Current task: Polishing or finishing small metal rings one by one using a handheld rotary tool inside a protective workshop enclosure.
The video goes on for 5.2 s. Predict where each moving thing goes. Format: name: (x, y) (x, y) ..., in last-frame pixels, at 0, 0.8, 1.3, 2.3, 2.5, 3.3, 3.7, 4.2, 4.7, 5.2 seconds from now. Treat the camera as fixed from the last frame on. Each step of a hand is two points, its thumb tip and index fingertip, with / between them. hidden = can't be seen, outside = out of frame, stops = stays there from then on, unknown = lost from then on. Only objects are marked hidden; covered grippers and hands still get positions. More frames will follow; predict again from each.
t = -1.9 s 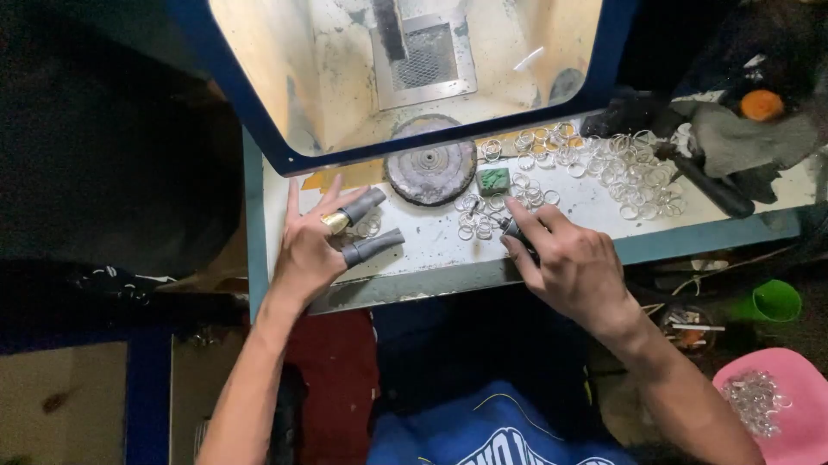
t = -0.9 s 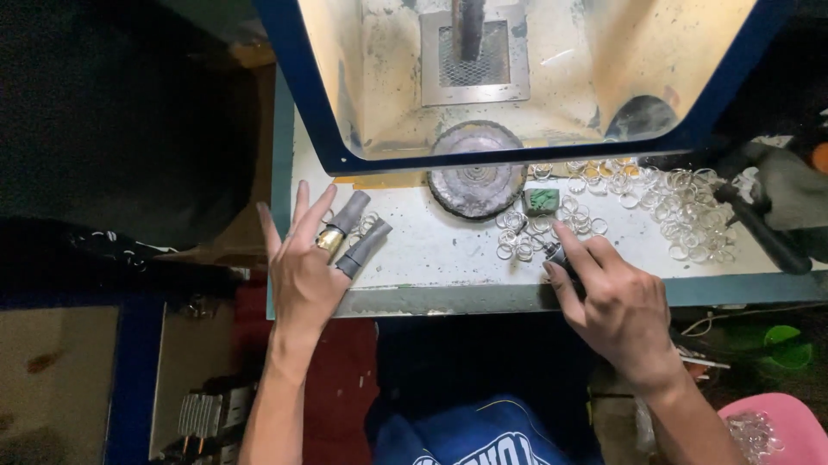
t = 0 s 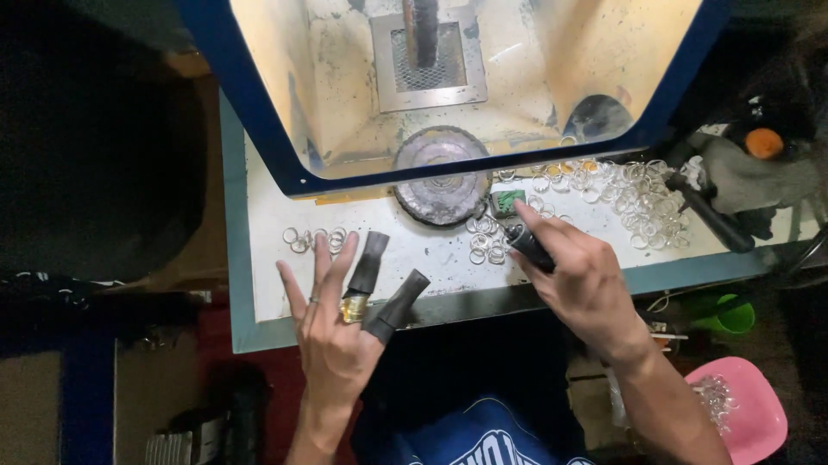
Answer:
handheld rotary tool: (529, 247) (481, 219) (467, 190) (542, 237) (538, 236) (503, 242) (477, 239) stops
left hand: (413, 291)/(363, 253) (401, 272)/(405, 282) (405, 234)/(424, 222) (403, 243)/(416, 245) (406, 242)/(417, 242) (396, 216)/(409, 225) (402, 216)/(424, 222) (398, 223)/(419, 225) (396, 221)/(414, 226) (399, 224)/(412, 225)
right hand: (510, 258)/(517, 200) (470, 238)/(458, 188) (455, 207)/(458, 158) (531, 238)/(544, 216) (524, 238)/(539, 214) (495, 253)/(491, 208) (478, 250)/(467, 207) stops

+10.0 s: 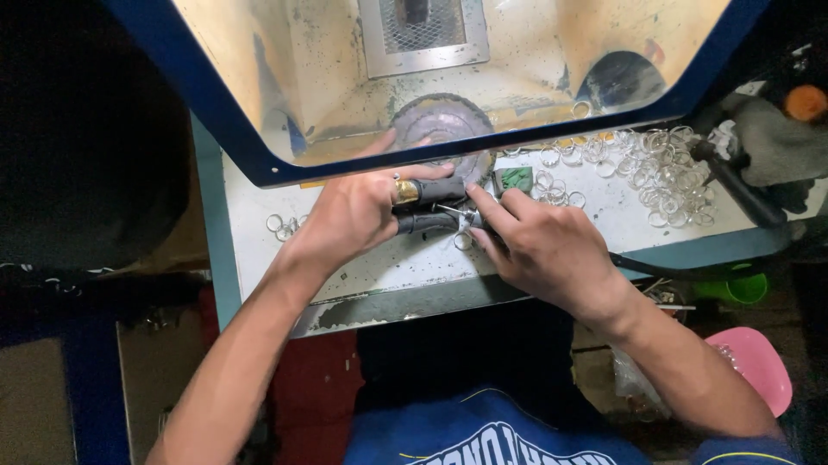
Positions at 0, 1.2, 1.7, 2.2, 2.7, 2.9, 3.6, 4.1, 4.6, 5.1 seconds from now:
handheld rotary tool: (479, 221) (478, 221) (479, 221) (497, 230) (548, 248) (546, 242) (540, 243) (546, 244) (559, 244) (561, 245)
left hand: (391, 211)/(400, 213) (387, 211)/(401, 215) (388, 210)/(404, 212) (414, 209)/(437, 198) (379, 254)/(366, 233) (355, 248)/(338, 273) (367, 240)/(302, 189) (341, 238)/(297, 209) (360, 244)/(317, 197) (383, 266)/(328, 287)
right hand: (481, 233)/(470, 184) (479, 233)/(470, 185) (480, 233)/(470, 184) (490, 240)/(485, 192) (523, 254)/(529, 210) (532, 252)/(535, 205) (528, 254)/(530, 205) (530, 256)/(534, 206) (537, 257)/(539, 205) (536, 254)/(544, 202)

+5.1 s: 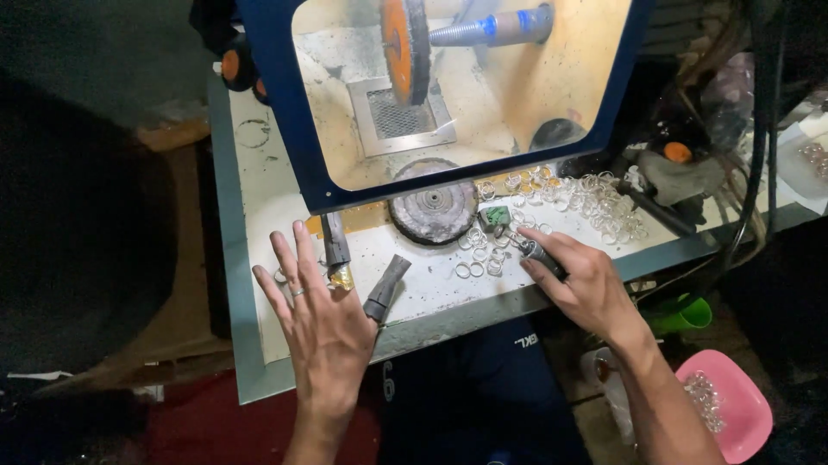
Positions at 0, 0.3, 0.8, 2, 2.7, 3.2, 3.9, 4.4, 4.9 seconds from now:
handheld rotary tool: (542, 257) (542, 256) (560, 248) (517, 241) (464, 219) (463, 226) (511, 254) (533, 244) (527, 242)
left hand: (404, 283)/(349, 318) (394, 279)/(349, 321) (399, 281)/(352, 318) (408, 248)/(405, 261) (383, 254)/(398, 226) (414, 281)/(426, 283) (404, 266)/(427, 267) (403, 266)/(413, 286) (401, 267)/(418, 281)
right hand: (525, 266)/(521, 226) (520, 266)/(522, 224) (546, 251)/(547, 209) (506, 254)/(509, 238) (458, 233)/(454, 229) (450, 246)/(459, 238) (492, 272)/(508, 239) (524, 251)/(526, 224) (519, 252)/(525, 221)

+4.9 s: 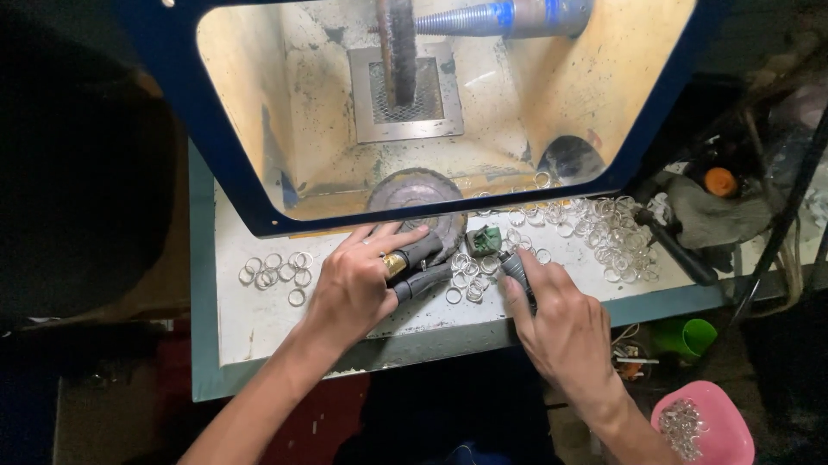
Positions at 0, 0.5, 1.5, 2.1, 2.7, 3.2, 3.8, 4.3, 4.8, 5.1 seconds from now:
handheld rotary tool: (517, 274) (534, 264) (533, 228) (517, 370) hidden hidden hidden hidden hidden hidden
silver ring: (424, 266) (423, 264) (422, 265) (421, 265) (421, 265) (420, 264) (405, 253) (379, 272) (369, 294) (368, 302)
left hand: (374, 282)/(389, 303) (380, 279)/(399, 279) (380, 282)/(396, 282) (372, 278)/(376, 308) (365, 276)/(378, 300) (369, 275)/(384, 303) (421, 281)/(414, 234) (386, 293)/(373, 260) (389, 319)/(367, 275) (384, 328)/(359, 283)
right hand: (505, 286)/(521, 247) (515, 271)/(530, 241) (509, 253)/(528, 231) (515, 383)/(517, 361) (593, 370)/(584, 360) (529, 359)/(544, 361) (492, 261)/(509, 243) (497, 254)/(516, 263) (494, 263)/(524, 277) (504, 247)/(530, 267)

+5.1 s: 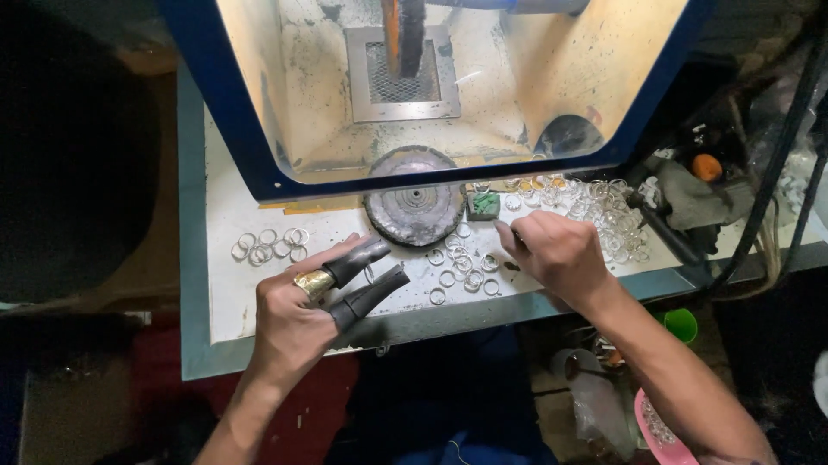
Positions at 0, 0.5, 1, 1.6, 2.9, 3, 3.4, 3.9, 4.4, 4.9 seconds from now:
silver ring: (369, 274) (357, 293) (359, 294) (366, 291) (354, 301) (355, 300) (361, 303) (366, 301) (368, 301) (390, 292)
handful of silver rings: (517, 238) (410, 204) (401, 196) (405, 184) stops
small cluster of silver rings: (462, 267) (462, 267) (462, 267) (462, 267) (462, 267) (462, 267) (462, 267) (452, 268) (490, 246) (490, 235)
left hand: (386, 300)/(359, 255) (379, 314)/(359, 263) (372, 317)/(345, 259) (386, 312)/(360, 256) (368, 324)/(349, 269) (366, 325)/(347, 268) (375, 327)/(354, 272) (380, 324)/(361, 268) (382, 322)/(363, 268) (406, 316)/(387, 258)
right hand: (501, 226)/(527, 246) (379, 179)/(404, 175) (389, 184)/(397, 180) (485, 196)/(413, 163) (509, 273)/(509, 267) (486, 260)/(486, 245) (439, 181)/(434, 189) (427, 296)/(408, 299) (513, 282)/(504, 264) (481, 266)/(491, 258)

